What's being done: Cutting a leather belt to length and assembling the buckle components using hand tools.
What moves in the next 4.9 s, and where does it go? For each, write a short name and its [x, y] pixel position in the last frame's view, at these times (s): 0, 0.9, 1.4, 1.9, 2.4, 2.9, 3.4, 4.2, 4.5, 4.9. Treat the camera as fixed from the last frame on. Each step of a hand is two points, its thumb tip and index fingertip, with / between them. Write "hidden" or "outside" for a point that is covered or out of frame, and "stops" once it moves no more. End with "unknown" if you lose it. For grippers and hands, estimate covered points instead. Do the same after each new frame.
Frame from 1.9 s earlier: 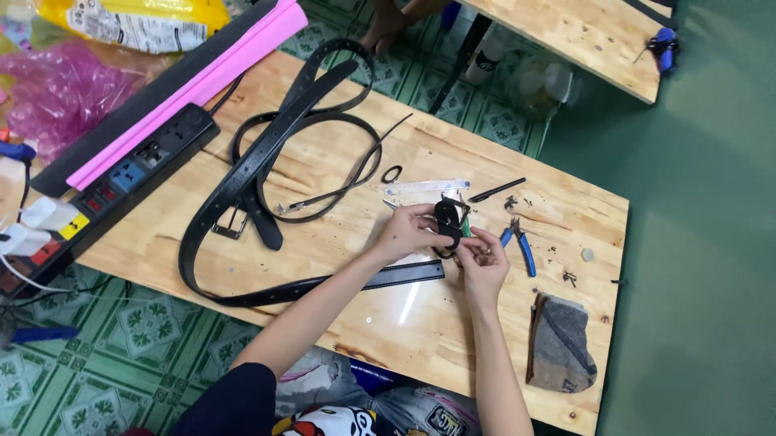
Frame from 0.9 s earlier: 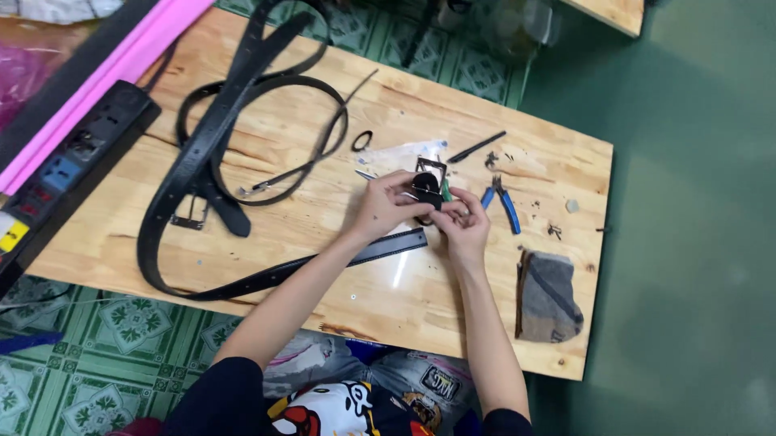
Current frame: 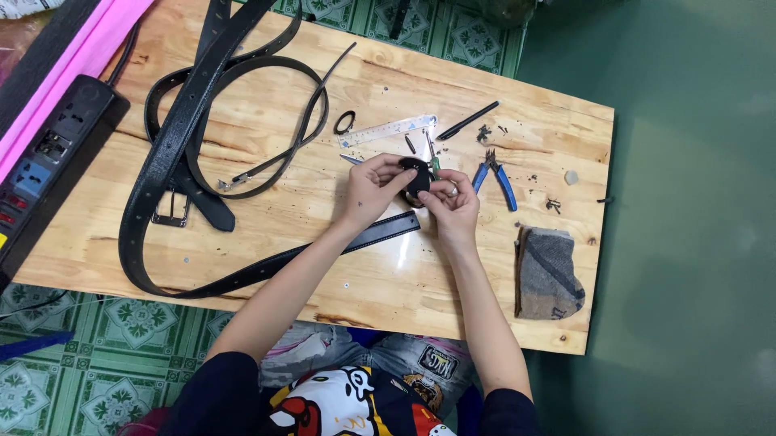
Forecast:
metal belt buckle with black leather tab: [415, 174] [418, 162] [413, 159] [419, 164] [503, 161] [495, 161] [481, 160] [468, 164] [472, 164] [487, 162]
long black leather belt strap: [133, 224] [133, 224] [133, 224] [133, 224] [133, 224] [133, 224] [133, 224] [140, 255] [140, 242] [128, 245]
left hand: [413, 173]/[411, 159] [427, 185]/[425, 163] [419, 181]/[418, 161] [422, 188]/[421, 165] [347, 140]/[349, 119] [356, 142]/[367, 133] [226, 177]/[229, 170] [194, 180]/[181, 155] [190, 179]/[165, 147] [292, 268]/[289, 249]
right hand: [421, 194]/[440, 173] [424, 192]/[444, 175] [420, 196]/[436, 178] [425, 195]/[445, 180] [501, 175]/[519, 172] [495, 175]/[511, 174] [482, 172]/[500, 170] [470, 177]/[487, 175] [474, 177]/[491, 175] [488, 178]/[507, 180]

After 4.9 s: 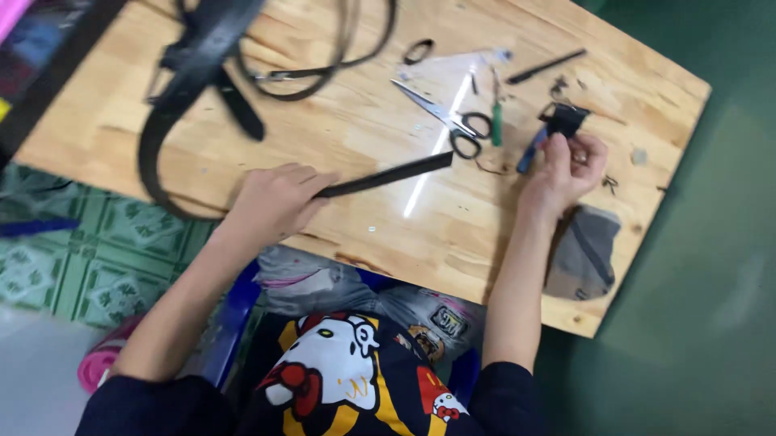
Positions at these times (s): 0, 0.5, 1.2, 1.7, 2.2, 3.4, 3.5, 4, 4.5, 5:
metal belt buckle with black leather tab: [564, 119] [542, 137] [519, 138] [546, 132] [574, 126] [673, 172] [674, 178] [623, 135] [489, 106] [492, 110]
long black leather belt strap: [152, 139] [173, 151] [150, 132] stops
folded grey sock: [583, 254] [583, 254] [602, 246] [679, 172] [449, 141] [604, 89] [639, 78] [605, 97] stops
left hand: [330, 199]/[330, 178] [425, 221]/[434, 208] [604, 267]/[649, 263] [715, 212]/outside [477, 190]/[485, 174] [631, 94]/[645, 68] [667, 74]/[689, 48] [580, 102]/[593, 107] [491, 120]/[482, 125] [484, 124]/[488, 121]
right hand: [559, 138]/[581, 144] [538, 154]/[547, 155] [508, 150]/[517, 150] [482, 144]/[506, 130] [554, 138]/[580, 135] [652, 181]/[670, 194] [656, 188]/[672, 198] [612, 152]/[630, 164] [491, 130]/[508, 124] [508, 132]/[527, 109]

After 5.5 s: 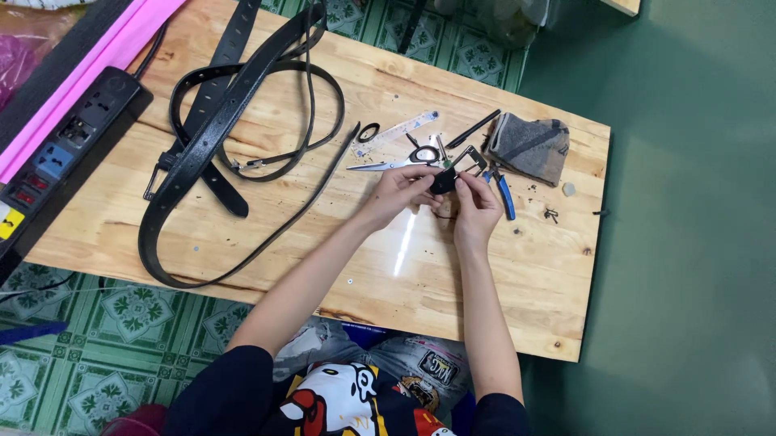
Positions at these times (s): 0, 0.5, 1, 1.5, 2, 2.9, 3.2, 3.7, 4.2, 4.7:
metal belt buckle with black leather tab: [457, 172] [452, 166] [449, 166] [457, 169] [451, 177] [456, 179] [458, 180] [459, 180] [477, 176] [470, 175]
long black leather belt strap: [152, 223] [152, 223] [152, 223] [152, 223] [152, 223] [152, 223] [152, 223] [151, 240] [183, 212] [178, 217]
left hand: [433, 178]/[441, 171] [431, 179]/[437, 166] [430, 179]/[432, 171] [435, 183]/[436, 175] [438, 183]/[439, 166] [429, 186]/[427, 173] [409, 180]/[411, 165] [395, 179]/[406, 170] [445, 192]/[453, 171] [443, 191]/[450, 176]
right hand: [457, 181]/[462, 173] [447, 186]/[461, 168] [441, 187]/[456, 170] [453, 181]/[463, 177] [449, 182]/[464, 166] [442, 186]/[468, 170] [445, 188]/[468, 171] [443, 187]/[466, 170] [460, 186]/[477, 167] [457, 184]/[469, 168]

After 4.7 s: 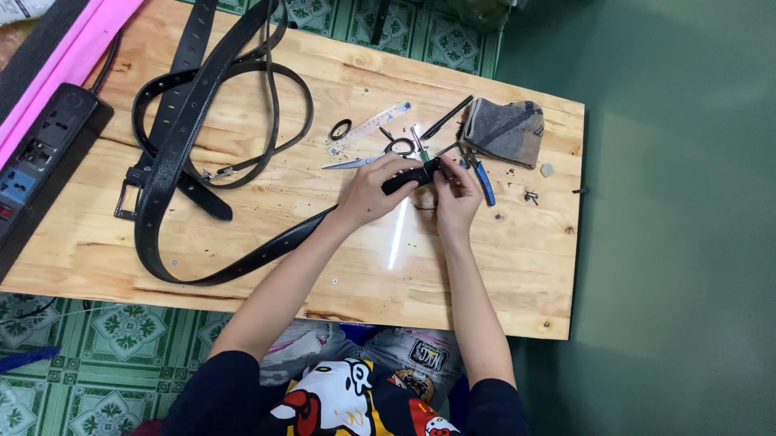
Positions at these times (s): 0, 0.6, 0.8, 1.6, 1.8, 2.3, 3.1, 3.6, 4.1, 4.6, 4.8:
metal belt buckle with black leather tab: [444, 162] [443, 162] [441, 162] [428, 167] [426, 167] [421, 175] [425, 164] stops
long black leather belt strap: [148, 230] [146, 232] [145, 233] [138, 248] [135, 247] [123, 250] [138, 241] [140, 234] [140, 238] stops
left hand: [417, 181]/[422, 165] [415, 184]/[421, 167] [415, 184]/[420, 166] [408, 188]/[404, 176] [404, 192]/[399, 177] [396, 199]/[393, 185] [404, 177]/[400, 156] [407, 175]/[408, 152] [391, 176]/[405, 154] stops
right hand: [432, 172]/[443, 155] [431, 173]/[440, 157] [429, 173]/[438, 158] [423, 178]/[428, 164] [422, 180]/[426, 169] [417, 186]/[420, 177] [421, 174]/[433, 160] [417, 179]/[416, 168] [405, 180]/[412, 169] stops

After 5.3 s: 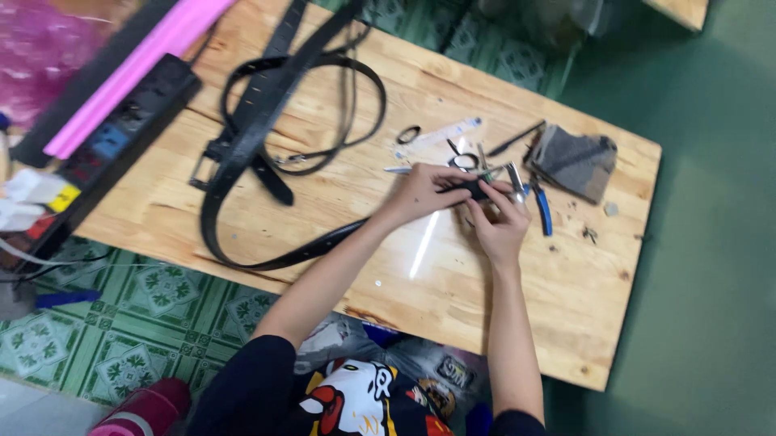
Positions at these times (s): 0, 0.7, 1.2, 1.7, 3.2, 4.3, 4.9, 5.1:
metal belt buckle with black leather tab: [495, 183] [475, 170] [477, 169] [481, 168] [479, 176] stops
long black leather belt strap: [210, 212] [222, 201] [232, 193] [241, 192] [225, 201] [216, 214] [210, 217] [209, 219]
left hand: [467, 193]/[475, 174] [464, 181]/[473, 177] [464, 181]/[473, 173] [467, 182]/[476, 174] [465, 188]/[467, 172] [459, 198]/[467, 161] [456, 198]/[467, 171] [456, 196]/[463, 195]
right hand: [465, 199]/[481, 182] [516, 203]/[512, 200] [613, 256]/[616, 249] [608, 246]/[605, 240] [488, 199]/[490, 192] [466, 196]/[466, 192] [467, 195]/[472, 193] [469, 193]/[478, 197]

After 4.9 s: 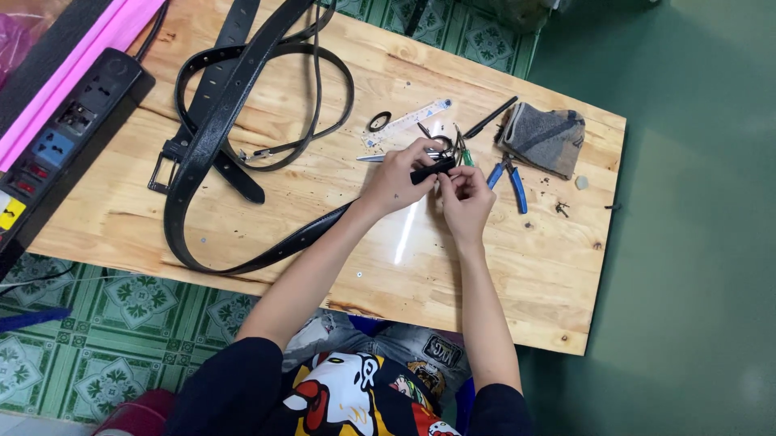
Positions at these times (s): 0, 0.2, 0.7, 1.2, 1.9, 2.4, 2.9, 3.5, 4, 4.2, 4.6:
metal belt buckle with black leather tab: [452, 155] [453, 157] [439, 150] [424, 127] [414, 125] [428, 124] [435, 121] [431, 124] [436, 127] stops
small green-handled screwdriver: [466, 154] [466, 154] [466, 154] [466, 154] [479, 170] [439, 177] [434, 165] [440, 166] stops
left hand: [431, 179]/[441, 151] [431, 177]/[438, 176] [437, 165]/[440, 156] [415, 135]/[421, 132] [407, 142]/[419, 136] [412, 144]/[424, 137] [416, 144]/[428, 140] [417, 149]/[424, 144] [422, 150]/[431, 147] stops
right hand: [442, 175]/[447, 173] [444, 174]/[453, 176] [456, 174]/[458, 179] [496, 174]/[493, 169] [482, 181]/[477, 167] [433, 177]/[435, 168] [441, 173]/[436, 167] [441, 173]/[438, 166] [442, 176]/[439, 169] [449, 179]/[443, 164] [445, 179]/[445, 161]

